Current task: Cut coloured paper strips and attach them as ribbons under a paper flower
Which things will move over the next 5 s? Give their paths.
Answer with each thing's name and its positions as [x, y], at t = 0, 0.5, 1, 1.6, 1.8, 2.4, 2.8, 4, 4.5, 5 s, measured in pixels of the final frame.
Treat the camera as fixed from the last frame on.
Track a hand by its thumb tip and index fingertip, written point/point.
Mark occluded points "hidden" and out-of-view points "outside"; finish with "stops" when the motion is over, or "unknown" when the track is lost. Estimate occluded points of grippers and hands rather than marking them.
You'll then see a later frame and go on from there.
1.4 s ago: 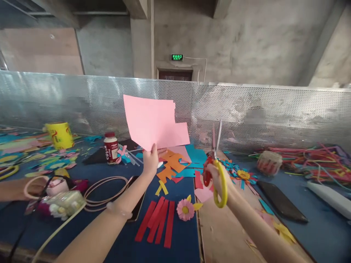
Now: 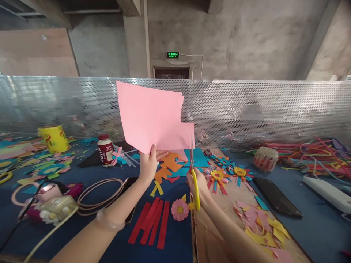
large pink paper sheet: [153, 119] [155, 119] [154, 119] [154, 119] [155, 119] [155, 119] [157, 122] [165, 124] [168, 126] [169, 125]
left hand: [156, 146]/[160, 145] [158, 146]/[163, 146] [159, 146]/[163, 146] [159, 146]/[163, 147] [159, 146]/[164, 147] [159, 147]/[164, 148] [159, 147]/[167, 151] [162, 148]/[169, 152] [163, 149]/[171, 154] [166, 151]/[171, 150]

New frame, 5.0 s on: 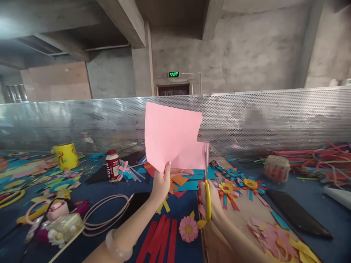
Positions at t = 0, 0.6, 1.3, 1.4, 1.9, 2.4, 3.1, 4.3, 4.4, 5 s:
scissors with red and yellow handles: [207, 182] [207, 182] [207, 181] [207, 181] [238, 170] [244, 176] [251, 183] [244, 188] [243, 189] [240, 201]
large pink paper sheet: [173, 137] [173, 139] [174, 137] [175, 137] [170, 153] [181, 167] stops
narrow pink paper strip: hidden hidden hidden hidden [199, 187] [202, 183] [207, 182] [220, 155] [216, 148] [220, 152]
left hand: [172, 163]/[176, 162] [172, 163]/[179, 166] [172, 162]/[177, 163] [173, 163]/[178, 165] [167, 169]/[169, 168] [195, 181]/[193, 184] [201, 177]/[200, 176] [218, 156]/[217, 158] [214, 149]/[213, 151] [217, 152]/[216, 156]
right hand: [201, 183]/[203, 189] [204, 180]/[205, 188] [203, 181]/[204, 188] [203, 181]/[204, 190] [225, 166]/[229, 180] unknown

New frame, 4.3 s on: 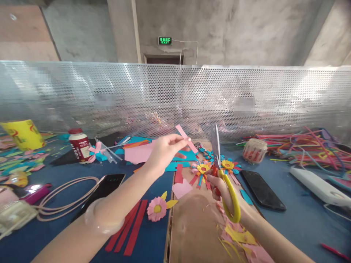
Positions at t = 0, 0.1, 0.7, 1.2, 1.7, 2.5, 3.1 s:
scissors with red and yellow handles: [216, 173] [215, 173] [209, 186] stops
narrow pink paper strip: [187, 139] [183, 130] [184, 135] [187, 138] [190, 140] stops
left hand: [191, 140]/[190, 142] [187, 131]/[187, 134] [189, 135]/[188, 139] [190, 137]/[191, 143] [191, 138]/[192, 142] stops

